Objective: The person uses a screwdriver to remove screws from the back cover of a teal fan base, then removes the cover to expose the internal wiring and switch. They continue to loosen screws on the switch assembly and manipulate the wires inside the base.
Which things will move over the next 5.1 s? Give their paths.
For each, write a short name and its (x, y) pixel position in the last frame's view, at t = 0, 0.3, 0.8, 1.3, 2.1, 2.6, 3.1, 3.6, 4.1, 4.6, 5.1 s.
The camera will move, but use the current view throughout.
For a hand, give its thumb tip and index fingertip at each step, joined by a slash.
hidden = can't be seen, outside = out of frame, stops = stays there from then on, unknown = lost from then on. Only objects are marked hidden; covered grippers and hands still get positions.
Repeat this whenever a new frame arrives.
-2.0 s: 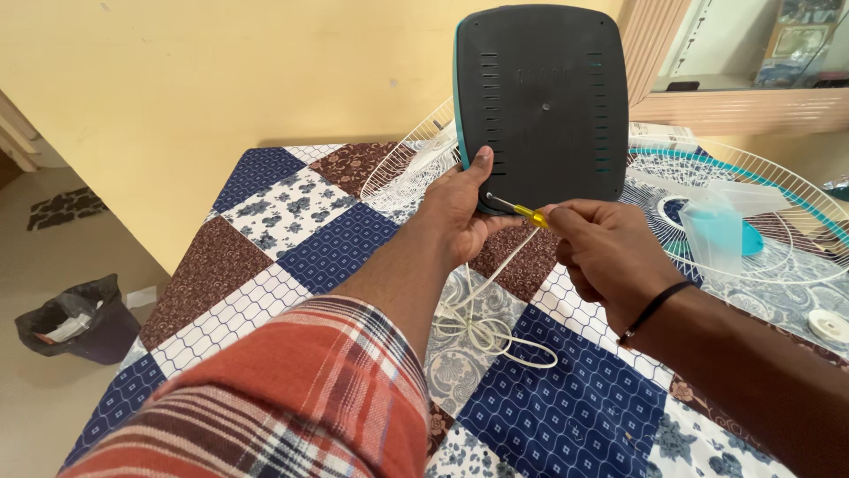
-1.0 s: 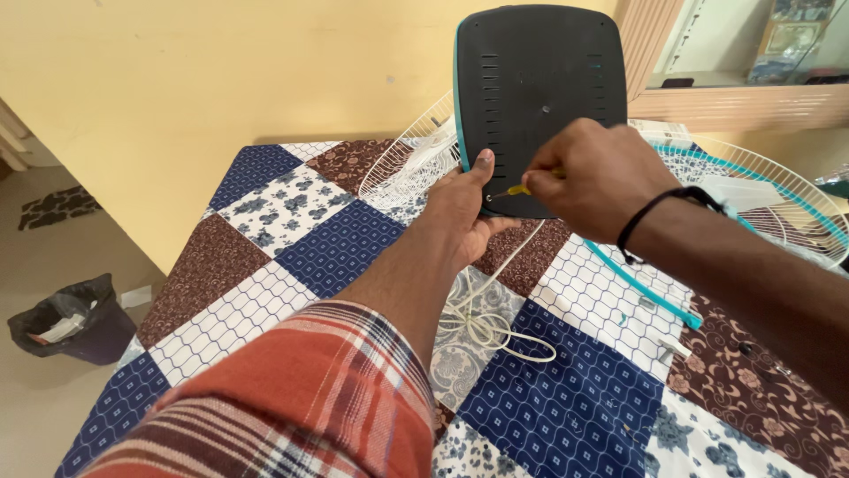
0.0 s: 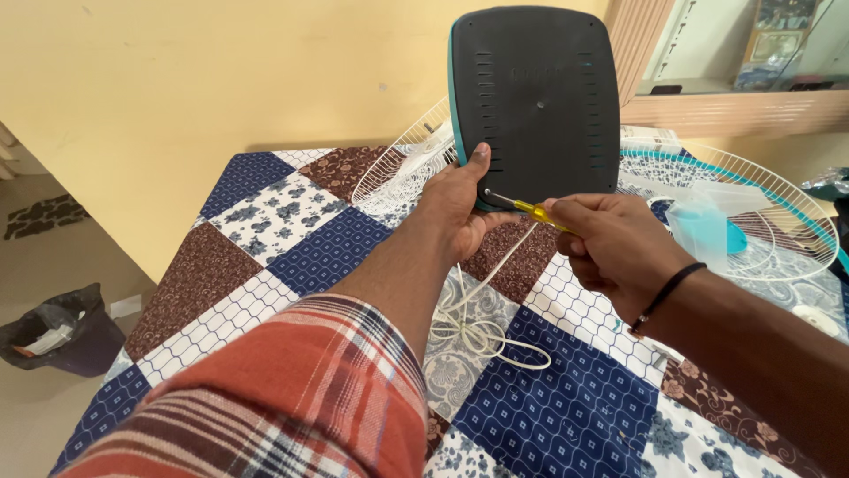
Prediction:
teal fan base: (532, 110) (532, 110) (533, 112) (528, 105) (528, 107) (529, 104) (527, 109) (528, 116) (530, 110) (545, 92) (538, 101)
black vented base cover: (539, 106) (539, 106) (539, 108) (534, 101) (534, 101) (534, 100) (533, 105) (535, 111) (537, 104) (550, 86) (541, 96)
yellow screwdriver: (535, 211) (535, 211) (527, 188) (521, 190) (530, 204) (529, 203) (528, 204) (519, 189) (532, 181) (600, 150) (590, 162)
small silver screw: (487, 191) (488, 192) (486, 194) (483, 185) (482, 183) (483, 182) (481, 190) (479, 196) (485, 187) (500, 166) (497, 172)
left hand: (479, 146)/(490, 164) (479, 146)/(490, 162) (481, 147)/(493, 164) (473, 137)/(486, 157) (467, 141)/(484, 159) (467, 139)/(485, 156) (466, 149)/(483, 167) (468, 152)/(479, 169) (472, 144)/(481, 161) (493, 122)/(494, 144) (486, 110)/(497, 147)
right hand: (551, 202)/(547, 229) (551, 198)/(547, 227) (534, 181)/(541, 188) (536, 206)/(529, 187) (543, 194)/(534, 218) (543, 192)/(540, 218) (544, 192)/(536, 221) (528, 180)/(533, 192) (528, 183)/(533, 177) (612, 151)/(607, 154) (605, 160)/(592, 163)

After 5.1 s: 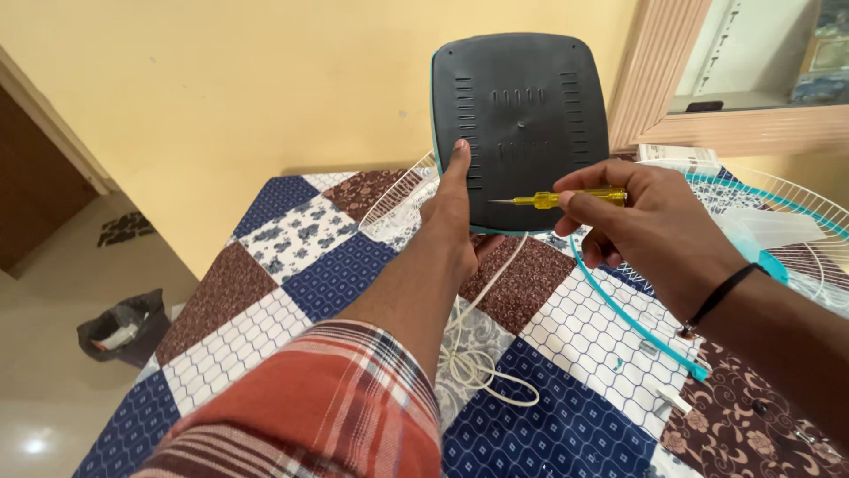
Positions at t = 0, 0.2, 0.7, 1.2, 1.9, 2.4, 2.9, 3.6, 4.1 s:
teal fan base: (517, 133) (523, 129) (531, 120) (524, 120) (525, 124) stops
black vented base cover: (520, 127) (527, 124) (535, 115) (529, 113) (530, 117) stops
yellow screwdriver: (554, 199) (564, 192) (562, 195) (549, 191) (550, 196) (547, 198) (547, 199) (547, 203) (527, 177)
left hand: (459, 142)/(481, 177) (465, 136)/(490, 171) (465, 144)/(492, 162) (457, 167)/(483, 176) (460, 171)/(486, 185) (459, 175)/(485, 186) stops
right hand: (565, 199)/(559, 200) (579, 182)/(574, 196) (576, 179)/(566, 197) (562, 174)/(553, 192) (567, 177)/(558, 203) (564, 181)/(555, 204) (565, 179)/(556, 204) (562, 180)/(554, 204) (520, 166)/(545, 174)

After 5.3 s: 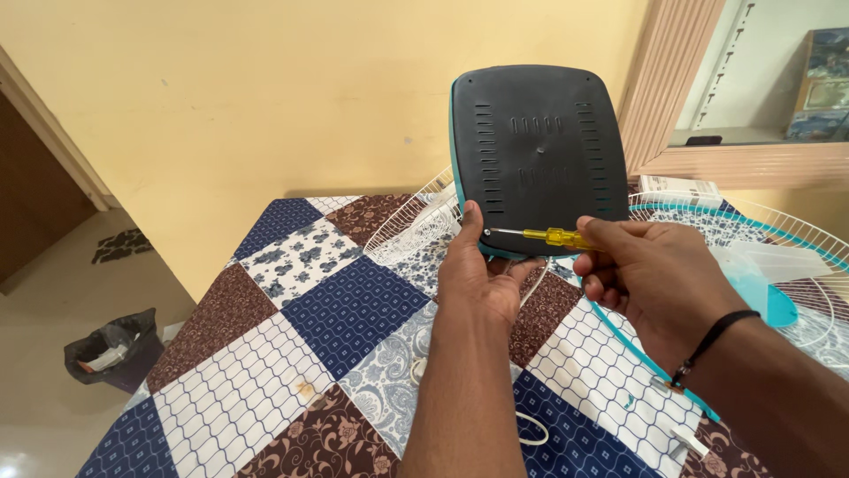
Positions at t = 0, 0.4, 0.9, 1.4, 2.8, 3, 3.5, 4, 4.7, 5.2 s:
yellow screwdriver: (561, 238) (559, 242) (560, 237) (562, 240) (531, 204) (530, 211) (575, 237) (567, 244) (555, 215) (566, 196)
left hand: (469, 206)/(492, 217) (470, 206)/(494, 218) (472, 208)/(496, 219) (474, 207)/(498, 220) (468, 228)/(494, 227) stops
right hand: (586, 224)/(579, 249) (580, 227)/(573, 252) (580, 223)/(573, 249) (581, 226)/(574, 250) (542, 189)/(514, 194) (571, 204)/(526, 205) (603, 222)/(592, 252) (592, 226)/(582, 260) (557, 213)/(570, 210) (589, 202)/(582, 187)

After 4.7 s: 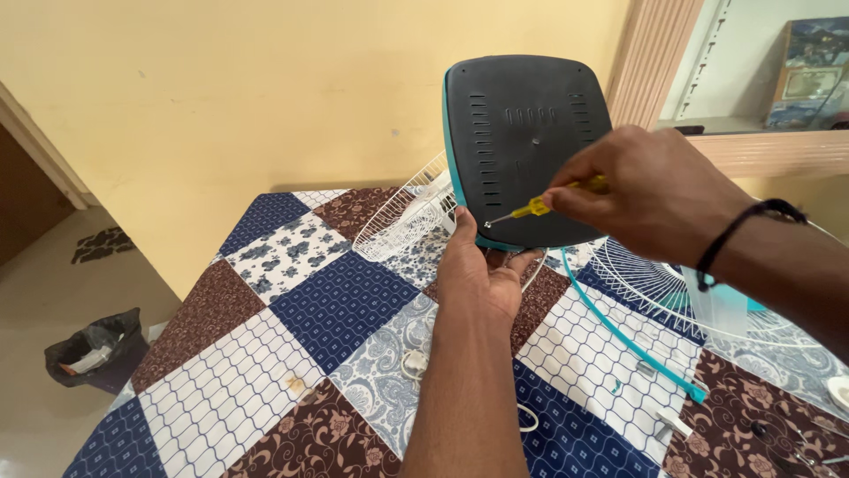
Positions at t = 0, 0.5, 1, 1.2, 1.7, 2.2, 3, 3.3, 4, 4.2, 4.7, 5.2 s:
teal fan base: (528, 153) (528, 152) (507, 156) (513, 175) (509, 207) (515, 186) (520, 156) (520, 144) (525, 147) stops
black vented base cover: (533, 145) (533, 144) (513, 152) (518, 170) (511, 208) (520, 182) (524, 150) (525, 139) stops
yellow screwdriver: (544, 203) (555, 184) (678, 302) (713, 391) (691, 446) (669, 448) stops
small silver screw: (487, 224) (486, 220) (462, 235) (464, 248) (463, 264) (468, 266) (473, 234) (474, 221) hidden hidden hidden hidden
left hand: (459, 216)/(482, 215) (454, 212)/(482, 214) (437, 224)/(465, 211) (440, 236)/(473, 223) (449, 250)/(469, 244) (451, 249)/(477, 236) (443, 225)/(468, 216) (446, 210)/(468, 198) (448, 213)/(455, 203) stops
right hand: (545, 200)/(558, 197) (577, 189)/(570, 175) (706, 314)/(687, 309) (726, 413)/(710, 399) outside/(719, 453) (733, 472)/(724, 450) (551, 215)/(539, 215) (488, 201)/(484, 211) (479, 227)/(474, 217) (478, 224)/(473, 217) (477, 220)/(497, 222) (480, 225)/(481, 216)

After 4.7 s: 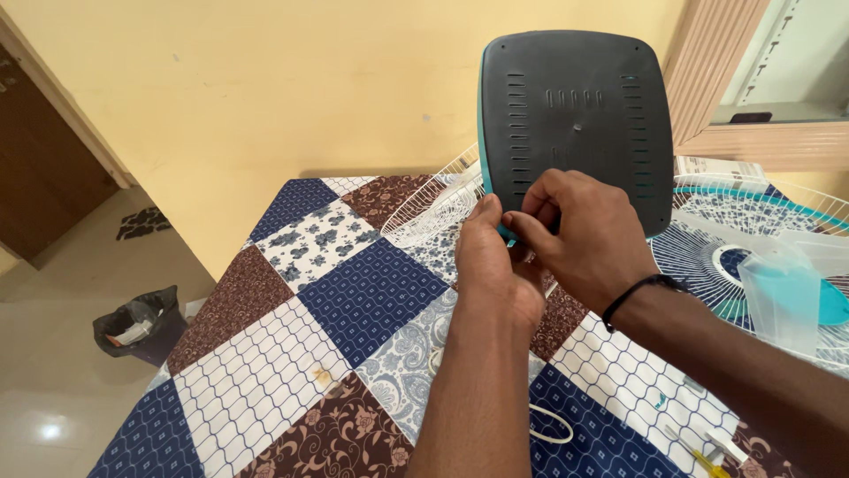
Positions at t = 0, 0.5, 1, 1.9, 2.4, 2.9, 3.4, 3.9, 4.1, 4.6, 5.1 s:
teal fan base: (572, 137) (574, 136) (575, 135) (572, 133) (573, 135) (568, 141) (558, 148) (537, 190) (535, 210) (524, 203) (516, 188)
black vented base cover: (577, 131) (578, 131) (579, 131) (576, 129) (577, 129) (573, 135) (561, 144) (540, 187) (535, 210) (524, 203) (520, 187)
small silver screw: hidden hidden hidden (513, 219) (521, 212) (528, 206) (695, 241) (813, 448) (829, 471) outside hidden
left hand: (485, 200)/(494, 193) (485, 205)/(492, 197) (488, 204)/(494, 192) (483, 195)/(498, 187) (487, 197)/(501, 187) (478, 203)/(490, 197) (463, 216)/(471, 209) (506, 260)/(462, 252) (502, 269)/(457, 257) (490, 254)/(451, 245) (489, 261)/(454, 258)
right hand: (515, 219)/(537, 221) (519, 224)/(520, 214) (523, 224)/(520, 213) (514, 213)/(525, 212) (520, 219)/(516, 210) (535, 208)/(535, 209) (704, 249)/(699, 241) (815, 457)/(813, 450) outside/(832, 470) outside outside

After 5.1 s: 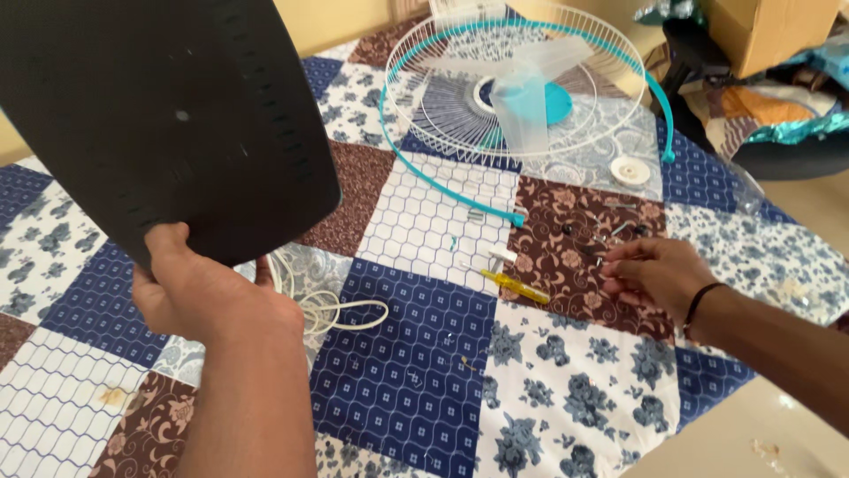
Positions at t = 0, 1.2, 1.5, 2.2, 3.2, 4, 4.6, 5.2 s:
teal fan base: (175, 119) (151, 75) (122, 72) (98, 67) (140, 65) (160, 87) (164, 88) (173, 83)
black vented base cover: (179, 117) (126, 74) (87, 71) (134, 58) (454, 61) (501, 97) (512, 125) (509, 114)
left hand: (175, 225)/(152, 233) (145, 196)/(86, 183) (109, 186)/(42, 154) (95, 183)/(28, 131) (106, 184)/(100, 168) (167, 189)/(44, 226) (166, 192)/(56, 212) (167, 216)/(105, 206)
right hand: (616, 266)/(610, 266) (281, 128)/(278, 129) (220, 130)/(218, 106) (301, 78)/(305, 54) (524, 100)/(523, 100) (553, 108)/(559, 103) (556, 156)/(553, 150) (473, 138)/(471, 135)

